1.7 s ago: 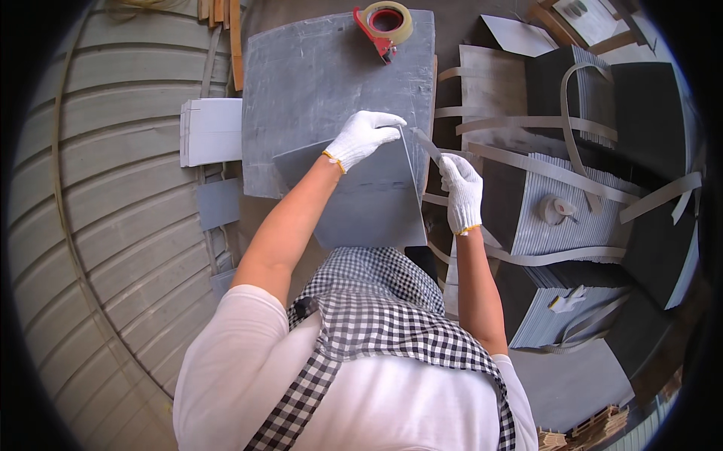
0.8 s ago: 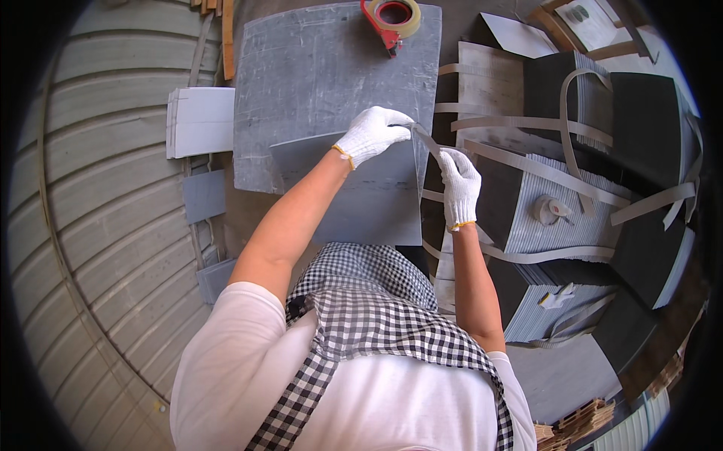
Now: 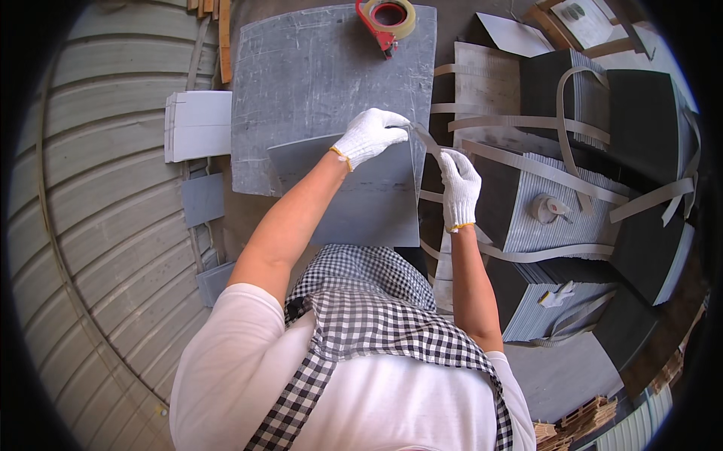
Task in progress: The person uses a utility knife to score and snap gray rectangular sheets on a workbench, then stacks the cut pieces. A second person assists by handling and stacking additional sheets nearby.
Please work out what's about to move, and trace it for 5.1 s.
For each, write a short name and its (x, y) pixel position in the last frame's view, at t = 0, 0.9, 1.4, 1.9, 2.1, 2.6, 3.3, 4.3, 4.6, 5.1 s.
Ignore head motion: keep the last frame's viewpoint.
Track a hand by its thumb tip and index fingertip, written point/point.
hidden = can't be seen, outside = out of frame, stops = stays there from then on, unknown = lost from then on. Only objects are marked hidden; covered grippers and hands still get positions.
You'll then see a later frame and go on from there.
gray square slate tile: (357, 194) (371, 189) (372, 189) (368, 188) (365, 186) (374, 182) (389, 166) (398, 160) stops
flat metal knife blade: (428, 143) (538, 227) (540, 223) (543, 219) stops
small white glue bottle: (552, 206) (552, 206) (558, 209) (552, 208) (521, 195) (441, 137) (434, 127) (429, 134) (427, 128) (431, 135)
left hand: (405, 137)/(407, 128) (393, 133)/(400, 125) (393, 134)/(400, 127) (394, 136)/(400, 127) (398, 136)/(404, 128) (399, 146)/(403, 136) (395, 153)/(402, 140) (398, 160)/(404, 145) stops
right hand: (445, 157)/(442, 154) (540, 232)/(537, 233) (549, 206)/(561, 208) (543, 203)/(552, 208) (510, 187)/(519, 186) (438, 138)/(442, 133) (432, 128)/(433, 125) (429, 133)/(429, 134) (424, 124)/(425, 127) (431, 134)/(433, 135)

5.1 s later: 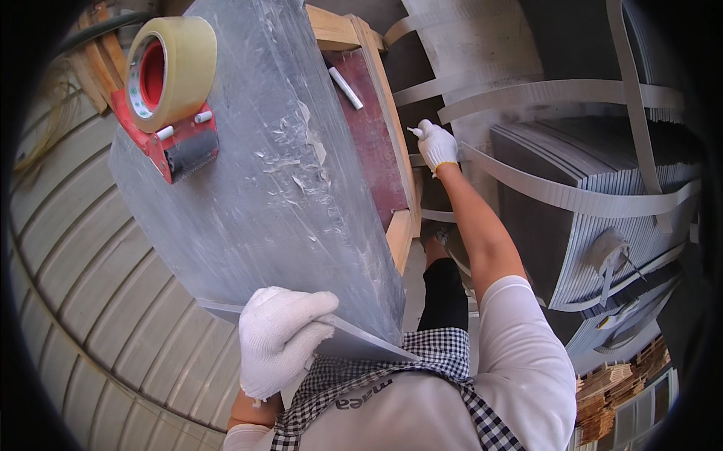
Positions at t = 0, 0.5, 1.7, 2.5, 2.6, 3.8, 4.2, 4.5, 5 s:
small white glue bottle: (419, 133) (404, 130) (405, 130) (402, 132) (403, 128) (401, 128) (415, 141) (403, 124) (396, 110)
left hand: (329, 329)/(329, 304) (329, 327)/(327, 300) (329, 322)/(328, 295) (323, 319)/(326, 291) (323, 318)/(326, 290) (330, 317)/(328, 290) (327, 320)/(327, 291) (325, 312)/(326, 284) (325, 313)/(326, 285)
right hand: (418, 131)/(423, 130) (399, 125)/(407, 123) (406, 134)/(408, 131) (411, 132)/(408, 129) (413, 127)/(411, 125) (407, 128)/(406, 126) (414, 137)/(416, 136) (404, 125)/(406, 120) (401, 110)/(398, 108)

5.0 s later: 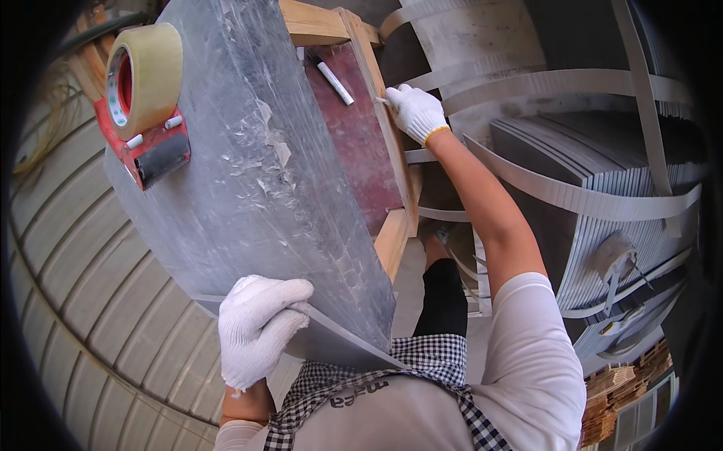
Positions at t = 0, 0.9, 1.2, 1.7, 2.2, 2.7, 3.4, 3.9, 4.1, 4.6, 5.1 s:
gray square slate tile: (305, 334) (306, 334) (301, 339) (296, 351) (295, 344) (295, 339) (291, 340) stops
small white glue bottle: (390, 104) (402, 127) (407, 132) (453, 215) (432, 306) (387, 315) (384, 296) (380, 298) (374, 297) stops
left hand: (303, 317)/(303, 290) (302, 312)/(303, 282) (302, 310)/(305, 279) (308, 288)/(314, 263) (315, 277)/(323, 246) (324, 285)/(332, 254) (330, 293)/(338, 265) (329, 290)/(339, 263) (328, 292)/(338, 264) (324, 298)/(335, 264) (325, 300)/(335, 263)
right hand: (395, 103)/(392, 102) (402, 129)/(405, 113) (401, 138)/(407, 122) (430, 230)/(441, 190) (408, 329)/(426, 282) (369, 338)/(398, 293) (375, 323)/(403, 280) (370, 323)/(398, 282) (369, 323)/(394, 284) stops

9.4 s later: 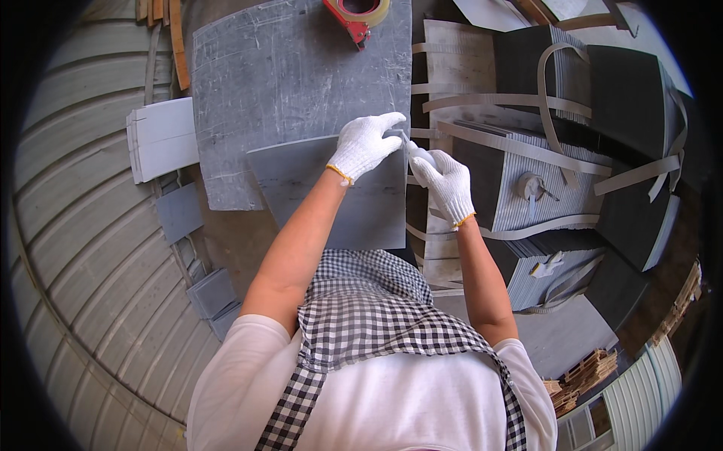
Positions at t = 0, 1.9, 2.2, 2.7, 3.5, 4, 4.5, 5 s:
flat metal knife blade: (531, 204) (531, 204) (531, 204) (531, 204) (531, 204) (529, 203) (532, 204) (451, 177)
small white glue bottle: (417, 154) (422, 155) (432, 154) (445, 160) (390, 163) (390, 167) (408, 169) (410, 162)
left hand: (400, 143)/(399, 119) (400, 143)/(395, 119) (375, 127)/(360, 102) (365, 125)/(347, 102) (398, 170)/(392, 153) (405, 173)/(397, 158) (420, 173)/(409, 167) (424, 170)/(410, 158)
right hand: (416, 160)/(422, 159) (421, 160)/(426, 158) (427, 165)/(435, 151) (439, 169)/(447, 152) (408, 179)/(414, 163) (527, 204)/(537, 206) (526, 208)/(530, 209) (443, 188)/(448, 177)

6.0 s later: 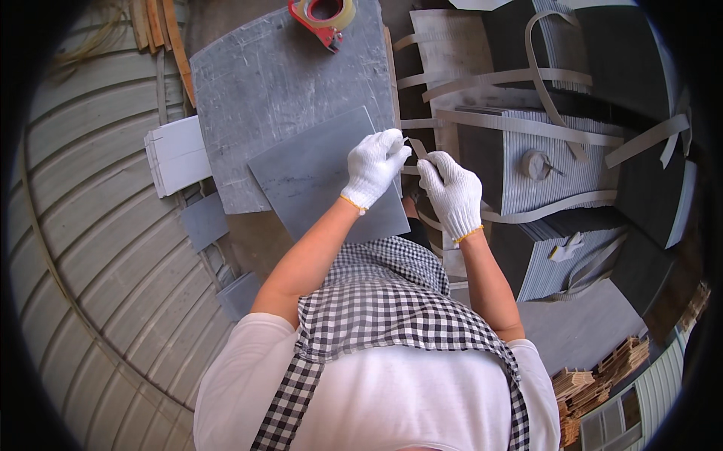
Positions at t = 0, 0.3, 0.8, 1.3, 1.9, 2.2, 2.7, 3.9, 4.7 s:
right hand: (421, 164)/(426, 162) (421, 164)/(426, 162) (421, 164)/(426, 164) (425, 162)/(423, 172) (427, 156)/(419, 160) (426, 150)/(418, 154) (417, 153)/(411, 158) (420, 153)/(421, 154) (423, 155)/(432, 161)

